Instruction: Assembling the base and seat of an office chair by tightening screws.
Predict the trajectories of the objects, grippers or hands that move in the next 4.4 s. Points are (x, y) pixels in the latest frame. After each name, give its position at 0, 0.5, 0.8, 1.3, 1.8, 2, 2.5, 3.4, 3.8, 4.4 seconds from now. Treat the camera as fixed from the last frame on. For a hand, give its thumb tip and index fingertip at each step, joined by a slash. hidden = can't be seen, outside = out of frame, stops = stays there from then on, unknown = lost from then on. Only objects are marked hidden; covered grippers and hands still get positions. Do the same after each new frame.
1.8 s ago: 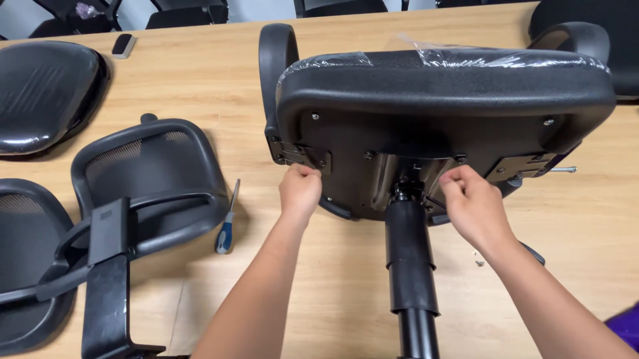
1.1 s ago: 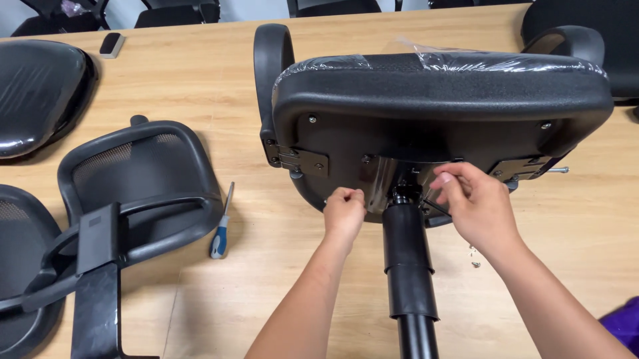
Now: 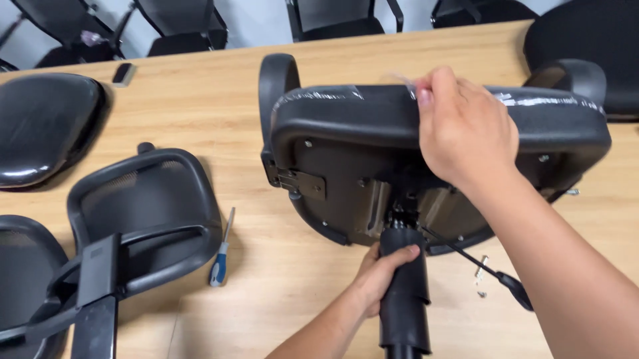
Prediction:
black office chair seat with armrests and gas lift column: (411, 183) (405, 190) (401, 192) (411, 194) (407, 193) (406, 190) (407, 190) (419, 195) (404, 196) (404, 201)
left hand: (415, 248)/(403, 244) (419, 250)/(400, 247) (416, 245)/(400, 247) (404, 241)/(392, 246) (404, 244)/(393, 247) (403, 242)/(390, 246) (405, 249)/(395, 241) (407, 252)/(399, 244) (409, 253)/(396, 241) (407, 255)/(393, 244)
right hand: (425, 92)/(428, 90) (400, 225)/(403, 219) (450, 276)/(442, 279) (427, 297)/(404, 298) (471, 246)/(458, 233) (531, 191)/(558, 170) (535, 181)/(570, 139) (545, 193)/(568, 162) unknown

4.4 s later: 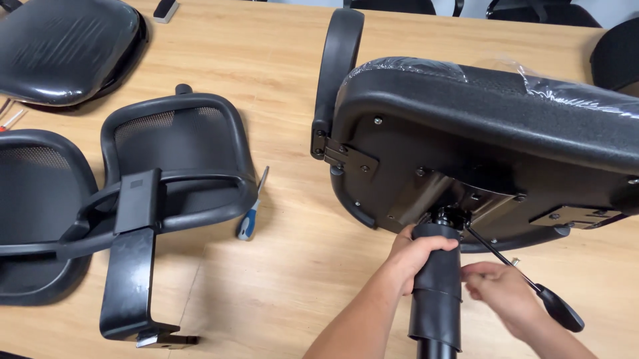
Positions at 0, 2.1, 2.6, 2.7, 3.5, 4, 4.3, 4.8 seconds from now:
left hand: (453, 243)/(434, 231) (450, 240)/(433, 227) (450, 239)/(439, 231) (452, 239)/(440, 231) (412, 220)/(419, 237) (376, 213)/(373, 218) (390, 230)/(385, 234) (378, 233)/(379, 234)

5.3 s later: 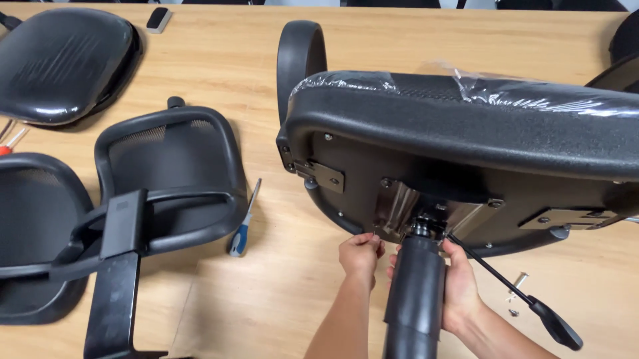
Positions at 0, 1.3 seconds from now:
black office chair seat with armrests and gas lift column: (440, 195) (428, 182)
left hand: (376, 236)/(374, 235) (278, 161)/(284, 162)
right hand: (442, 240)/(396, 248) (410, 229)/(404, 248)

